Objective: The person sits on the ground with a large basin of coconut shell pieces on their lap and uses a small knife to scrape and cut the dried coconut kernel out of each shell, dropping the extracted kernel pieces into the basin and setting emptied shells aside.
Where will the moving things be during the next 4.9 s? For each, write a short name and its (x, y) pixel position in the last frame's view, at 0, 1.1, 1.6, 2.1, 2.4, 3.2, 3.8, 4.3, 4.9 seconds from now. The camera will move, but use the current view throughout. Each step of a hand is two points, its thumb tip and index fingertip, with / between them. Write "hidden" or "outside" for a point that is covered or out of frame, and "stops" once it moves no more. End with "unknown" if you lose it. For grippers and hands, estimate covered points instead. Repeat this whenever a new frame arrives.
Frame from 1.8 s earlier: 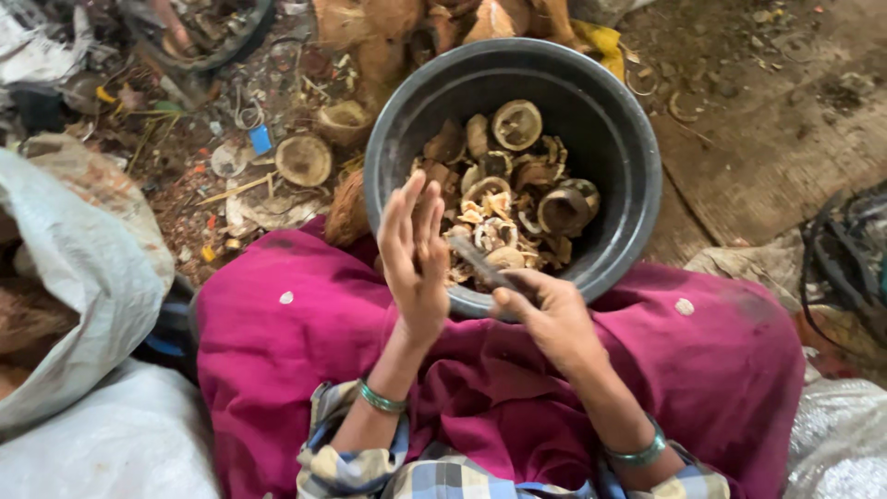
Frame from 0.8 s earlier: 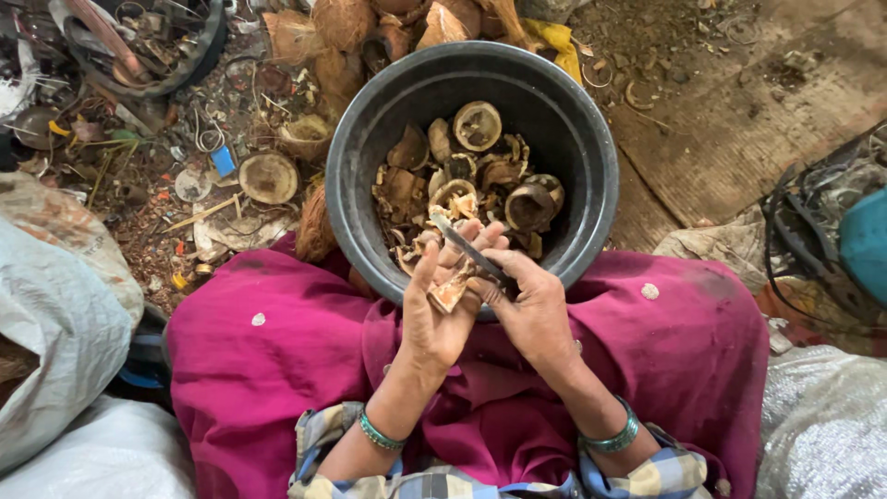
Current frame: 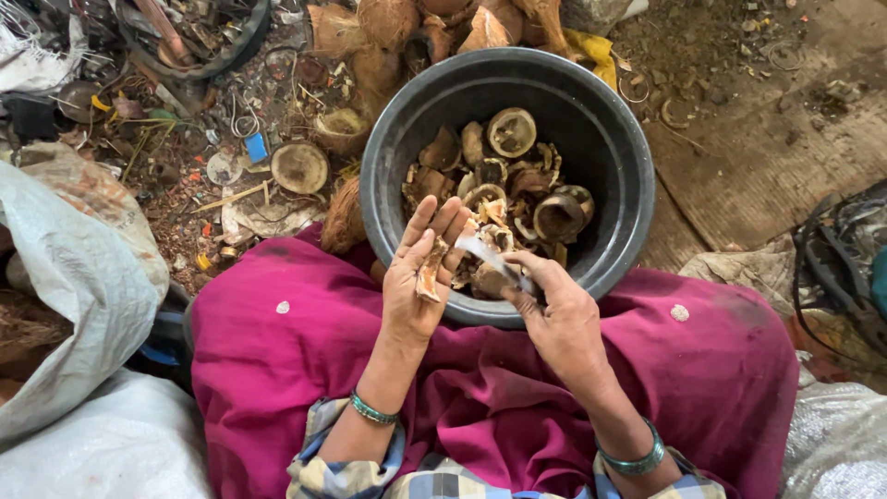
small knife: (496, 261) (489, 261) (500, 258) (487, 266) (472, 275) (481, 263) (545, 212) (547, 214) (539, 228)
small coconut shell fragment: (431, 270) (432, 280) (438, 272) (448, 277) (447, 275) (447, 267) hidden hidden hidden
left hand: (426, 233)/(433, 200) (442, 236)/(465, 213) (438, 228)/(454, 205) (441, 232)/(450, 203) (435, 228)/(448, 205) (432, 233)/(441, 206) (183, 191)/(172, 162) unknown
right hand: (507, 291)/(515, 259) (529, 284)/(500, 253) (523, 275)/(526, 251) (509, 286)/(502, 256) (513, 296)/(487, 270) (523, 288)/(498, 258) (562, 228)/(561, 206) (567, 231)/(568, 211) (558, 246)/(562, 228)

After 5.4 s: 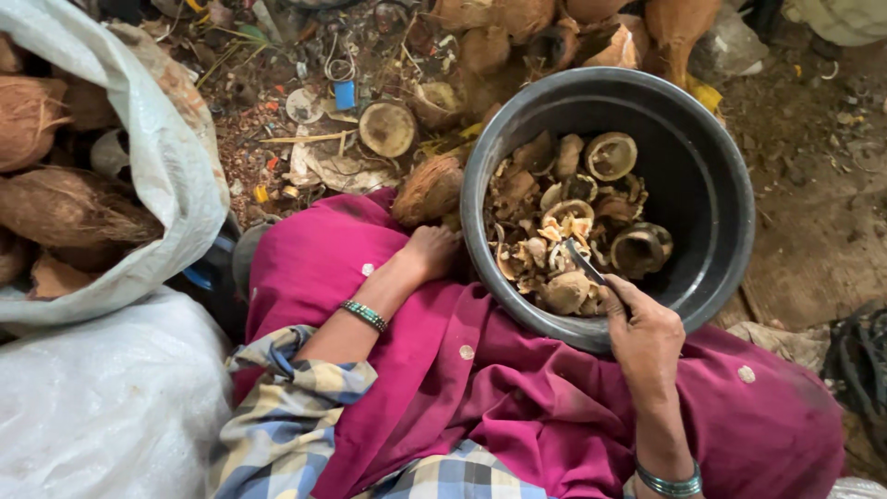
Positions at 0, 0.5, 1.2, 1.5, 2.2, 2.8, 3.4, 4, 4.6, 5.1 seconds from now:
small knife: (585, 265) (587, 263) (575, 263) (577, 268) (559, 285) (581, 301) (543, 294) (525, 310) stops
coconut shell cup with pale interior: (449, 251) (446, 241) (456, 219) (544, 278) (543, 305) (631, 310) (546, 261) (559, 275) stops
left hand: (451, 255)/(458, 234) (447, 245)/(438, 210) (418, 226)/(418, 224) (484, 282)/(492, 279) (504, 317)/(494, 311) (505, 252)/(556, 241) (460, 197)/(489, 208) (478, 208)/(497, 214) (457, 212)/(502, 225) (472, 209)/(506, 225)
right hand: (603, 287)/(612, 271) (602, 284)/(611, 268) (588, 284)/(595, 264) (575, 291)/(581, 267) (552, 318)/(548, 294) (554, 318)/(571, 303) (571, 322)/(570, 297) (555, 337)/(543, 309) (556, 343)/(544, 316) (551, 337)/(545, 315)

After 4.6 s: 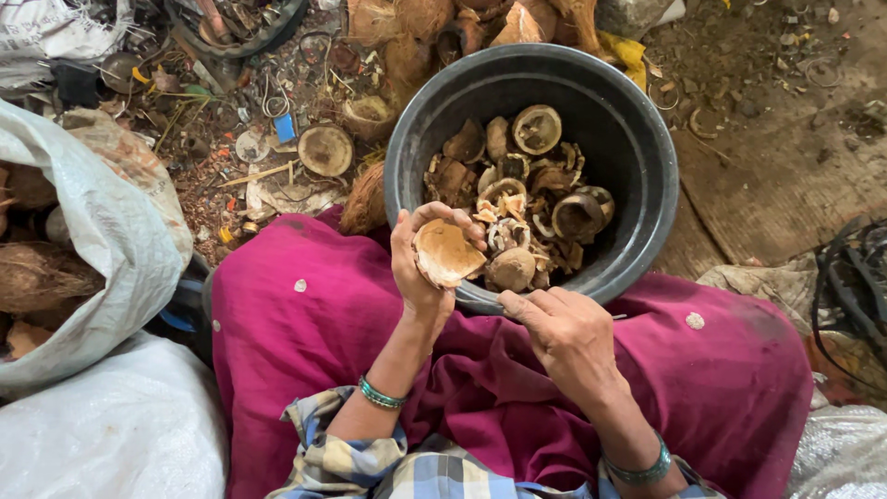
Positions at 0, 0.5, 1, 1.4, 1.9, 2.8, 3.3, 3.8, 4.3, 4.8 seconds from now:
small knife: (485, 298) (486, 299) (489, 301) (489, 299) (504, 274) (517, 271) (539, 246) (560, 248) stops
coconut shell cup with pale interior: (446, 254) (453, 252) (458, 256) (452, 241) (433, 244) (441, 245) (310, 164) (353, 184) (365, 197) (327, 207)
left hand: (402, 212)/(446, 216) (420, 206)/(453, 215) (432, 212)/(461, 219) (415, 209)/(445, 210) (393, 198)/(440, 200) (407, 198)/(442, 202) (295, 136)/(300, 126) (344, 162)/(336, 147) (335, 155)/(331, 146) (401, 158)/(393, 143)
right hand: (522, 319)/(504, 295) (516, 315)/(504, 293) (523, 315)/(509, 297) (530, 316)/(512, 292) (535, 296)/(530, 274) (538, 285)/(543, 272) (559, 260)/(567, 249) (579, 261)/(590, 251) stops

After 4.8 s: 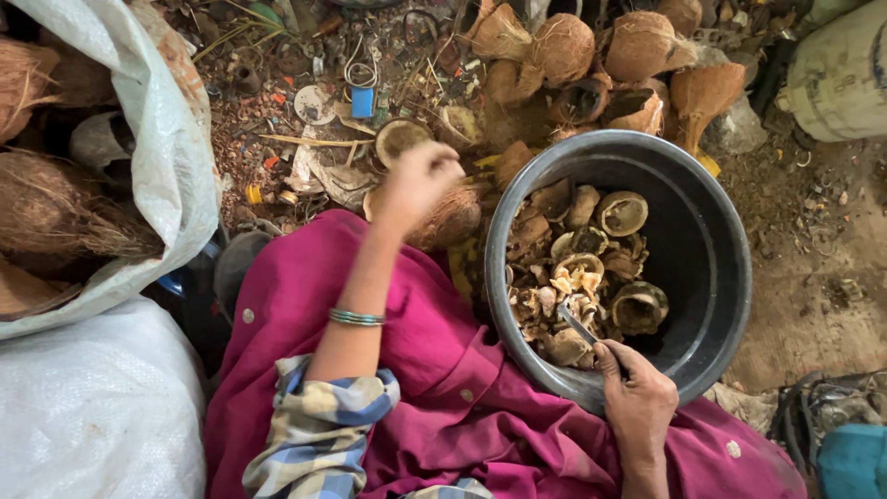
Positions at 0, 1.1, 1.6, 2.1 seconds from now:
small knife: (578, 327) (568, 328) (543, 329) (531, 332)
brown coconut with fibrous husk: (446, 218) (462, 146) (457, 209) (457, 209)
left hand: (452, 176)/(447, 157) (476, 194)/(448, 110) (439, 180)/(426, 148) (443, 155)/(443, 133)
right hand: (598, 346)/(608, 337) (589, 346)/(598, 338) (567, 349)/(573, 340) (546, 343)/(550, 333)

